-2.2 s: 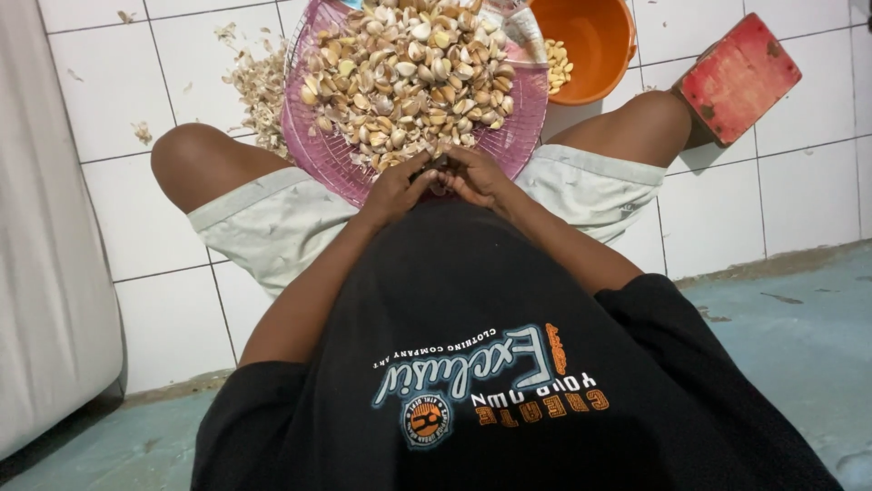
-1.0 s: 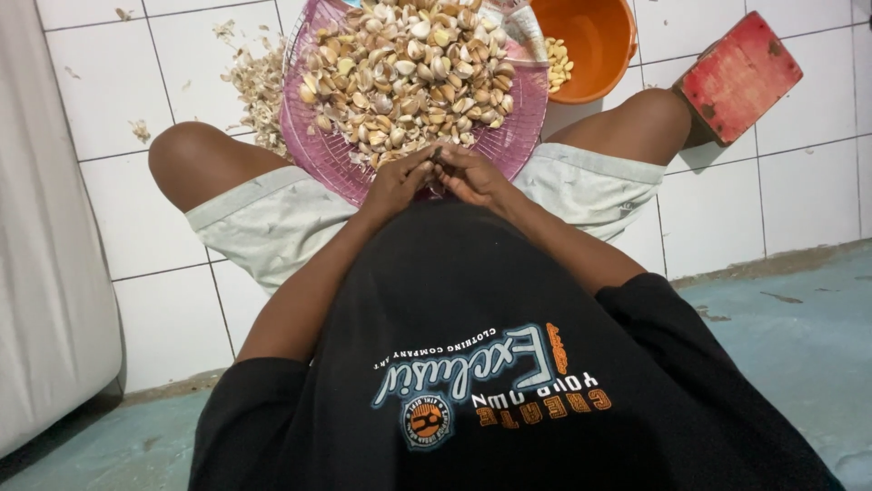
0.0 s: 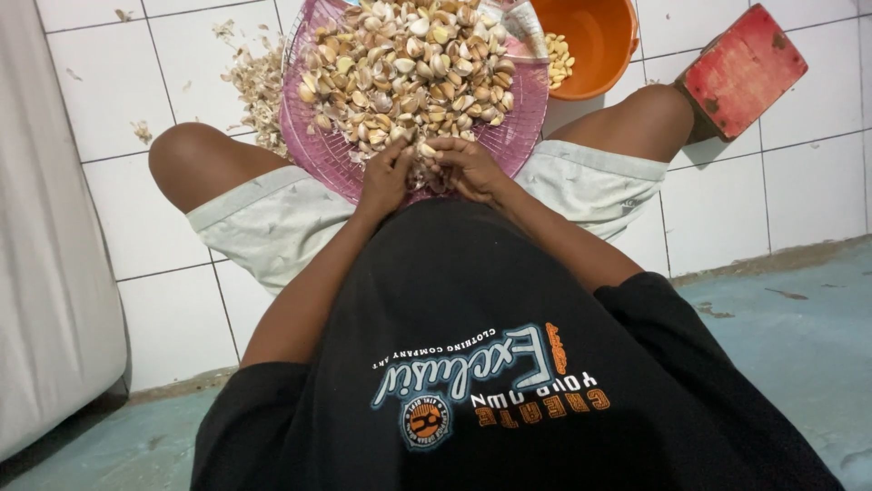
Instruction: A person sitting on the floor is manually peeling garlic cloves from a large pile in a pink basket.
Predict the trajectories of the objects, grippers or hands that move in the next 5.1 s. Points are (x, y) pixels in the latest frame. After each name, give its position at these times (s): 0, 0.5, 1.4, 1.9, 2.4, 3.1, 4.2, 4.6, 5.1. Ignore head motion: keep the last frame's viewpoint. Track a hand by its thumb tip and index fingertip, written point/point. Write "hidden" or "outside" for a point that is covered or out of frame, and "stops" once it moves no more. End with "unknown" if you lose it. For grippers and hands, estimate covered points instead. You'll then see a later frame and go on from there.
garlic clove: (426, 150) (427, 166) (437, 157) (438, 158) (435, 158) (436, 153) (443, 156) (441, 146) (437, 151)
small dark knife: (410, 145) (421, 151) (429, 155) (429, 159) (417, 148) (424, 156) (416, 150) (403, 144) hidden
left hand: (412, 152)/(414, 143) (424, 157)/(426, 140) (427, 163)/(432, 141) (432, 172)/(436, 141) (418, 154)/(421, 132) (430, 162)/(431, 147) (417, 153)/(423, 140) (407, 147)/(411, 133) (422, 162)/(431, 137)
right hand: (434, 154)/(428, 138) (427, 165)/(421, 158) (438, 147)/(448, 148) (440, 145)/(452, 149) (435, 150)/(440, 149) (438, 149)/(440, 141) (439, 158)/(437, 131) (447, 144)/(438, 130) (438, 146)/(435, 137)

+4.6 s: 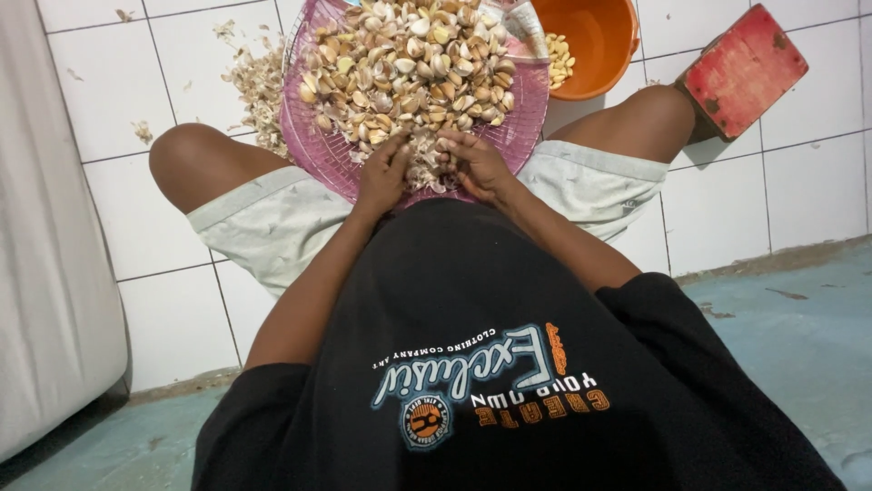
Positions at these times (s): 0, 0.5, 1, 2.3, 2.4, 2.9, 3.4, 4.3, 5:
small dark knife: (403, 145) hidden hidden (427, 159) (428, 161) (416, 147) (425, 155) stops
left hand: (407, 148)/(411, 134) (422, 163)/(431, 138) (431, 166)/(437, 140) (435, 170)/(436, 141) (435, 169)/(437, 142) (418, 152)/(422, 129) (433, 165)/(437, 138) (413, 153)/(421, 134) (422, 160)/(429, 137)

